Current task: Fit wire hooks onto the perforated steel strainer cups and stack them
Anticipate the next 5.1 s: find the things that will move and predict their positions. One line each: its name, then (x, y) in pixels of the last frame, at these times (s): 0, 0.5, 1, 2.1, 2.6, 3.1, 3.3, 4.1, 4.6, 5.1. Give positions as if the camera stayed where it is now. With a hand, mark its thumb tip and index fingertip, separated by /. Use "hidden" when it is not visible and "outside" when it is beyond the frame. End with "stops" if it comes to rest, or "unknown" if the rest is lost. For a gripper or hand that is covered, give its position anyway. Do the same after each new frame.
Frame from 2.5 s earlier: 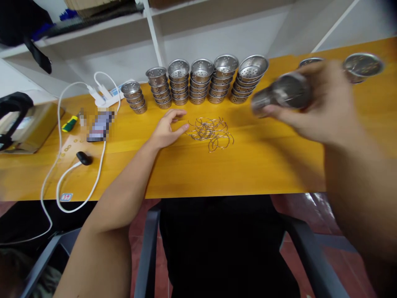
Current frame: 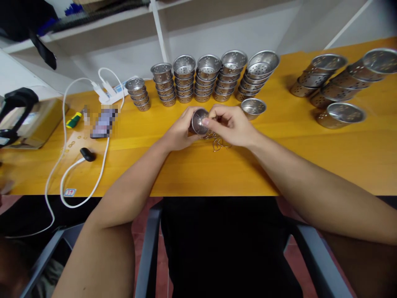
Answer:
perforated steel strainer cup: (200, 123) (176, 104) (123, 73) (142, 79) stops
perforated steel strainer cup: (252, 108) (252, 108) (252, 108) (252, 108) (252, 108) (250, 108) (245, 106) (205, 120) (206, 118) (197, 112)
left hand: (205, 138)/(204, 113) (187, 117)/(173, 91) (146, 89)/(132, 64) (150, 82)/(152, 77) (211, 117)/(208, 105) (195, 117)/(196, 114) (198, 121)/(202, 117) (209, 136)/(207, 99) (214, 133)/(209, 100) (205, 125)/(196, 96)
right hand: (198, 123)/(212, 128) (207, 120)/(211, 121) (206, 128)/(207, 129) (203, 131)/(203, 132) (203, 129)/(205, 131) (235, 113)/(248, 115) (231, 110)/(246, 114) (197, 126)/(216, 128) (205, 114)/(220, 124) (206, 115)/(219, 122)

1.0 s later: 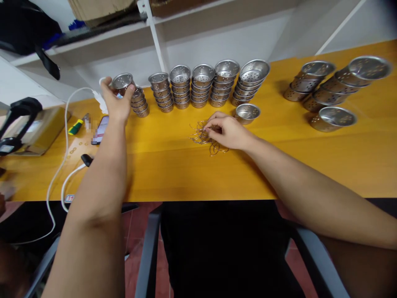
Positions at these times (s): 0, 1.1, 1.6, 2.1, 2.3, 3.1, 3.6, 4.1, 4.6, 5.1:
perforated steel strainer cup: (122, 84) (141, 87) (142, 87) (142, 87) (142, 87) (142, 87) (142, 87) (142, 87) hidden hidden
perforated steel strainer cup: (247, 113) (247, 113) (247, 113) (245, 113) (240, 112) (202, 126) (203, 124) (194, 118) (133, 76) (135, 80)
left hand: (144, 98)/(131, 74) (149, 90)/(151, 84) (207, 122)/(204, 111) (192, 122)/(193, 119) (196, 126)/(199, 122) (206, 141)/(203, 105) (211, 137)/(206, 106) (203, 130)/(193, 102) (148, 90)/(135, 66) (143, 81)/(127, 73)
right hand: (204, 133)/(204, 134) (201, 135)/(200, 136) (200, 134)/(202, 135) (231, 118)/(245, 119) (227, 115)/(243, 118) (193, 132)/(212, 133) (199, 121)/(216, 129) (202, 121)/(216, 127) (201, 130)/(211, 132) (198, 132)/(208, 135)

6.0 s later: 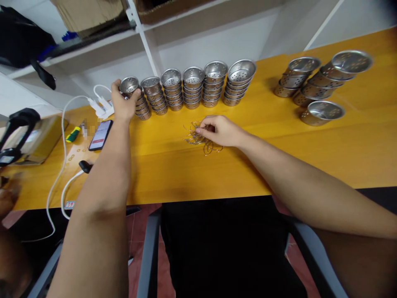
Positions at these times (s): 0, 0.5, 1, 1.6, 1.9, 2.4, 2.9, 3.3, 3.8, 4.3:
perforated steel strainer cup: (303, 67) (303, 67) (306, 63) (300, 44) (295, 27) (181, 120) (184, 127) (187, 127) (186, 124) (179, 118)
perforated steel strainer cup: (292, 80) (292, 80) (290, 77) (282, 62) (276, 48) (181, 132) (184, 139) (184, 139) (182, 137) (176, 130)
left hand: (144, 87)/(121, 80) (194, 126)/(194, 115) (184, 123)/(186, 119) (183, 124)/(185, 120) (184, 121)/(181, 111) (180, 117)/(186, 116) (189, 125)/(189, 126) (188, 126)/(190, 124) (187, 121)/(188, 123) (177, 111)/(178, 114)
right hand: (192, 132)/(202, 135) (220, 99)/(222, 96) (274, 88)/(286, 69) unknown

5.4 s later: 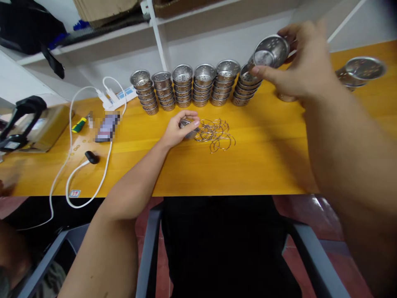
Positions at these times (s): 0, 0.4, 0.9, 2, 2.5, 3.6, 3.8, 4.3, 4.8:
perforated steel strainer cup: (270, 52) (258, 64) stops
perforated steel strainer cup: (189, 127) (189, 130) (189, 130) (194, 125) (193, 131) (193, 125) (195, 128) (188, 119) (198, 122)
left hand: (200, 123)/(197, 116) (202, 126)/(198, 118) (203, 127)/(198, 120) (205, 142)/(195, 110) (204, 149)/(202, 121) (204, 142)/(200, 118) (205, 142)/(199, 118) (200, 129)/(187, 106) (206, 137)/(195, 108)
right hand: (244, 80)/(267, 42) (243, 88)/(257, 47) (246, 88)/(252, 52) (221, 97)/(216, 89) (194, 136)/(196, 141) (195, 135)/(201, 134) (203, 127)/(205, 129) (201, 131)/(207, 130) (191, 136)/(189, 109)

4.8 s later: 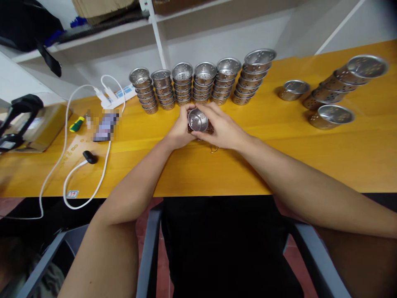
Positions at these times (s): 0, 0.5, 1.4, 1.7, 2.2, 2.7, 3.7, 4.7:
perforated steel strainer cup: (198, 121) (233, 47) (228, 63) stops
perforated steel strainer cup: (293, 90) (293, 90) (293, 90) (293, 90) (288, 91) (280, 88) (191, 119) (191, 119)
left hand: (207, 137)/(195, 106) (200, 128)/(196, 111) (200, 129)/(198, 117) (200, 128)/(198, 116) (200, 128)/(198, 117) (200, 128)/(198, 117) (199, 132)/(196, 111) (192, 113)/(196, 122)
right hand: (191, 135)/(189, 107) (225, 69)/(231, 37) (219, 48)/(228, 55) (257, 38)/(264, 20) (272, 76)/(282, 94) (275, 98)/(273, 94) (189, 127)/(191, 122) (197, 124)/(200, 126)

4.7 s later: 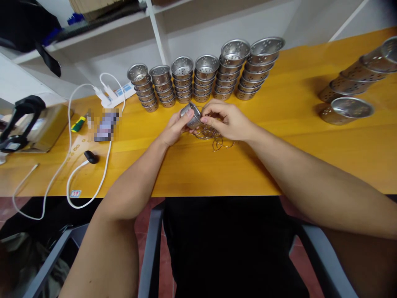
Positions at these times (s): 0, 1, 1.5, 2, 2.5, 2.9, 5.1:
perforated steel strainer cup: (191, 116) (195, 115) (212, 86) (208, 53) (208, 58) stops
left hand: (192, 110)/(198, 119) (201, 128)/(195, 104) (203, 125)/(198, 108) (202, 123)/(199, 111) (203, 124)/(200, 112) stops
right hand: (197, 121)/(201, 123) (198, 121)/(199, 104) (205, 100)/(209, 68) (207, 69)/(202, 42) (210, 82)/(202, 51) (206, 80)/(202, 50) unknown

